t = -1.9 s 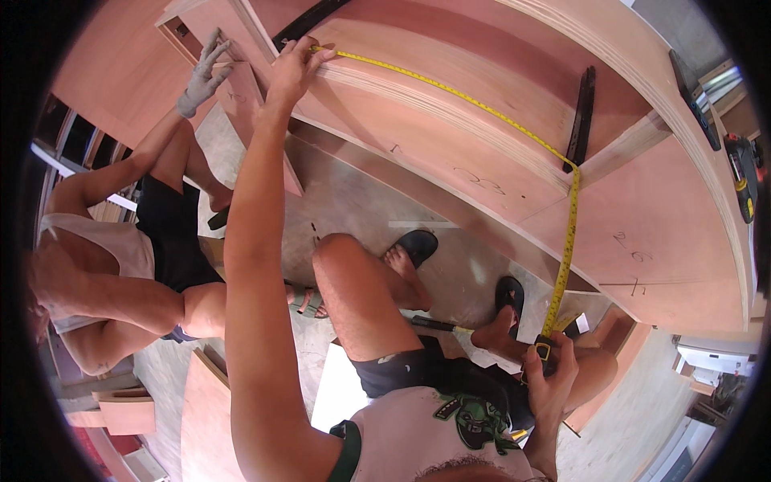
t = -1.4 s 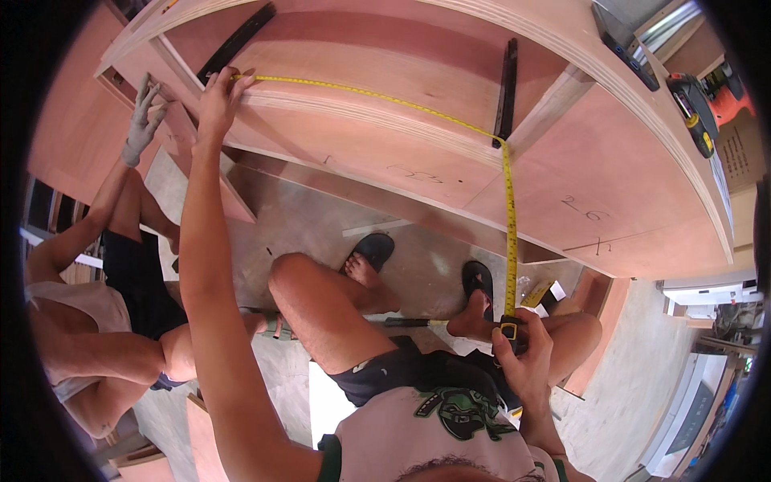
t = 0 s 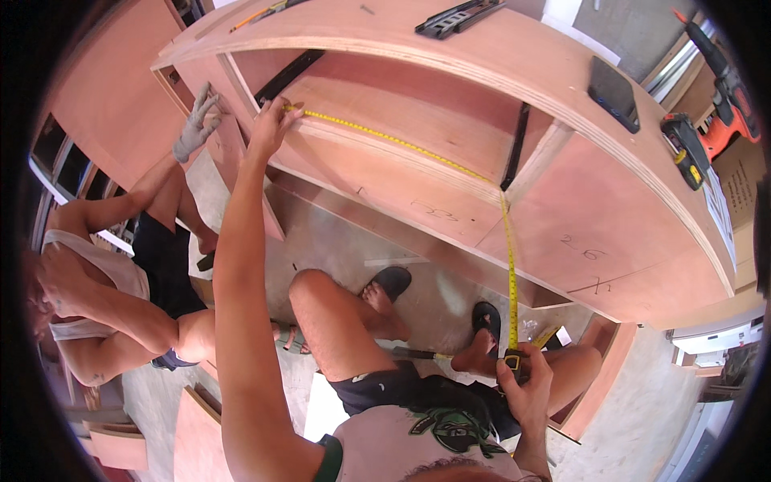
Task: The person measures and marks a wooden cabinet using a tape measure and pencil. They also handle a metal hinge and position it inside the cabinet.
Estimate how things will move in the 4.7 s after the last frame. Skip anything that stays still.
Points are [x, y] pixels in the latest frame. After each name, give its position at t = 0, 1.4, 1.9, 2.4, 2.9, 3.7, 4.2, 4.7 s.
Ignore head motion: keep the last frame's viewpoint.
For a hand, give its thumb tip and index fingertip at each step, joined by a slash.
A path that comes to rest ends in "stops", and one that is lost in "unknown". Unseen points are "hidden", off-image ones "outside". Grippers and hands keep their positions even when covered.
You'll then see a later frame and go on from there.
yellow and black tape measure: [514, 365] [537, 371] [531, 369] [531, 367] [529, 378] [527, 374] [525, 376] [525, 385]
left hand: [304, 110]/[294, 105] [320, 132]/[310, 124] [322, 132]/[327, 110] [315, 128]/[323, 116] stops
right hand: [500, 367]/[516, 352] [529, 368]/[537, 356] [524, 361]/[534, 348] [524, 360]/[535, 349] [521, 368]/[531, 359] [523, 364]/[530, 354] [524, 365]/[531, 355] [522, 376]/[529, 365]

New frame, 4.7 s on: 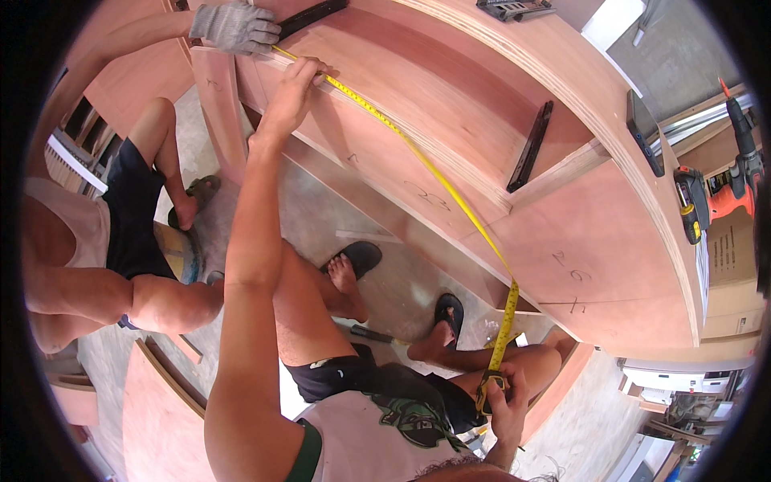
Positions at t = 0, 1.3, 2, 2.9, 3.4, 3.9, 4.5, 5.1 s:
yellow and black tape measure: [492, 390] [490, 368] [483, 366] stops
left hand: [310, 84]/[327, 69] [312, 78]/[328, 63] [319, 70]/[325, 63] [317, 73]/[326, 64] [315, 74]/[326, 63] [312, 78]/[327, 63] [315, 74]/[329, 63] [323, 74]/[336, 66]
right hand: [490, 382]/[496, 370] [480, 359]/[489, 348] [474, 361]/[483, 344] stops

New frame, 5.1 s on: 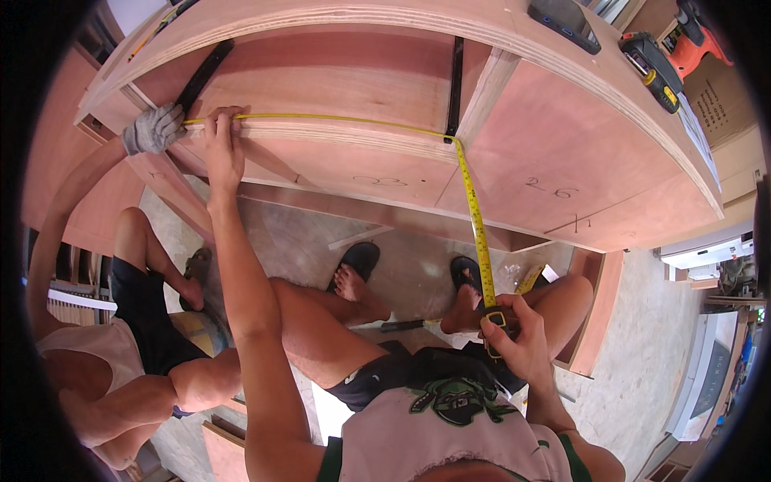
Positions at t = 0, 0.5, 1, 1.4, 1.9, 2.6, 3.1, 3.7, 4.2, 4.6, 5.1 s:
yellow and black tape measure: [499, 324] [499, 324] [499, 324] [499, 326] [499, 326] [499, 328] [495, 329] [487, 327] [495, 331] [494, 322] [451, 290]
left hand: [234, 121]/[241, 108] [235, 124]/[244, 108] [253, 121]/[261, 110] [254, 125]/[265, 107] [253, 124]/[264, 107] [253, 126]/[265, 107] [252, 125]/[262, 111] [235, 126]/[240, 111] [229, 133]/[236, 119] [232, 152]/[237, 143] [272, 220]/[281, 205]
right hand: [485, 325]/[492, 305] [484, 326]/[494, 305] [485, 325]/[493, 304] [485, 328]/[493, 306] [485, 328]/[494, 305] [485, 330]/[493, 307] [481, 330]/[490, 307] [473, 334]/[482, 310] [482, 340]/[491, 315] [481, 337]/[486, 303] [437, 307]/[450, 268]

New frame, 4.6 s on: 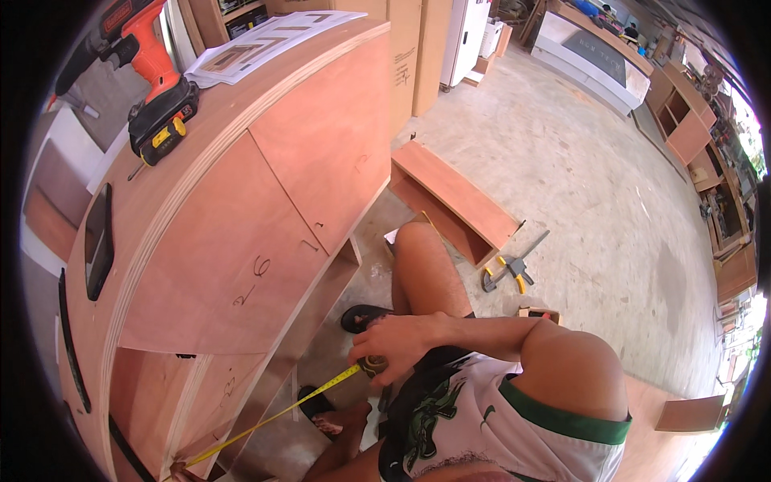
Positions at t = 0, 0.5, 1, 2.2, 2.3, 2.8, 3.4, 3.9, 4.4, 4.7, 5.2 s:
yellow and black tape measure: [375, 363] [326, 390] [301, 415] outside outside [454, 479] hidden hidden hidden outside outside
plywood drawer marked 23: [217, 416] [217, 416] [217, 416] [217, 416] [217, 416] [217, 416] [217, 416] [217, 416] [213, 411] [218, 420] [260, 464]
left hand: [187, 466]/[182, 459] [241, 471]/[233, 459] [269, 435]/[262, 428] outside [442, 480]/outside [451, 471]/outside [307, 375]/[289, 364] [270, 386]/[267, 384] [219, 428]/[222, 428] [226, 435]/[227, 433] [271, 472]/[279, 468]
right hand: [381, 383]/[355, 361] [339, 404]/[314, 375] [318, 393]/[299, 374] [312, 382]/[307, 382] [313, 360]/[308, 359] [321, 364]/[317, 362] [322, 287]/[318, 281] [353, 224]/[361, 225] [341, 238]/[347, 236] [326, 309]/[325, 301] [310, 360]/[289, 348]

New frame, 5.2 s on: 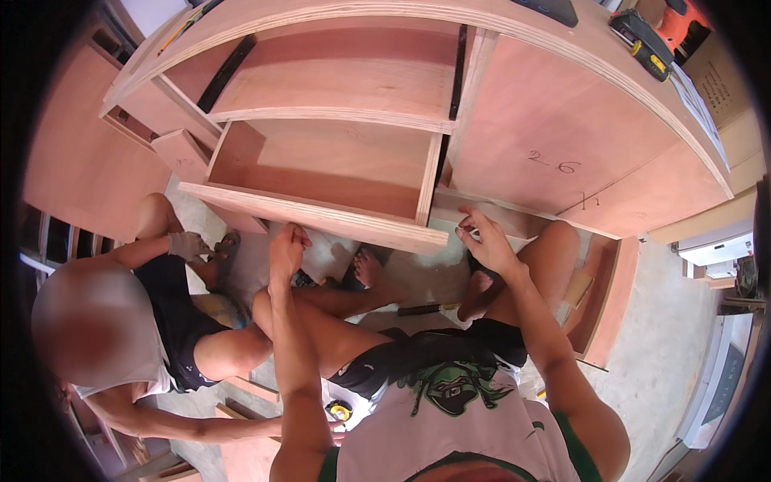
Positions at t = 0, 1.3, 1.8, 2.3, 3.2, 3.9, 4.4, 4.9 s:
plywood drawer marked 23: [311, 214] [328, 150] [335, 149] stops
left hand: [297, 227]/[302, 234] [322, 163]/[316, 161] [341, 165]/[322, 160] [349, 160]/[329, 153] [335, 171]/[314, 165] [340, 171]/[316, 165] stops
right hand: [461, 232]/[462, 208] [461, 257]/[458, 239] [468, 325]/[453, 310] outside [516, 249]/[514, 231] [530, 258]/[530, 245] [520, 251]/[518, 233] [508, 247]/[507, 230]

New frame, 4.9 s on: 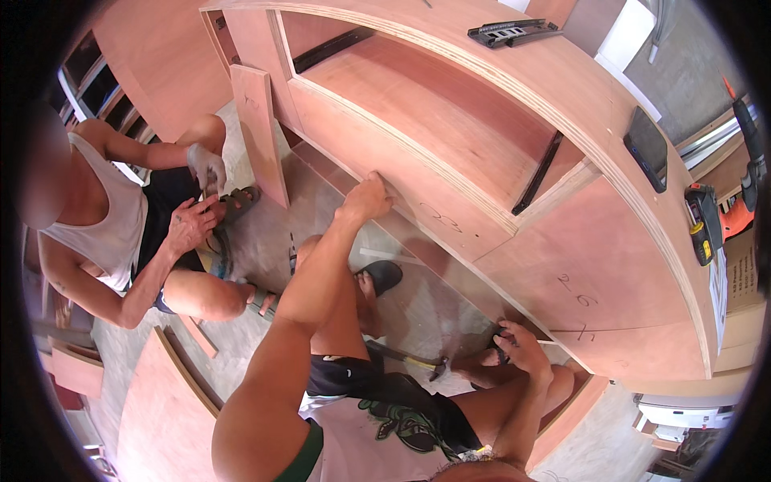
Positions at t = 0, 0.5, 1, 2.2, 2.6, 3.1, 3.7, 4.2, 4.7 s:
right hand: [497, 340]/[503, 324] [500, 342]/[506, 327] [496, 338]/[502, 323] [489, 334]/[493, 321] stops

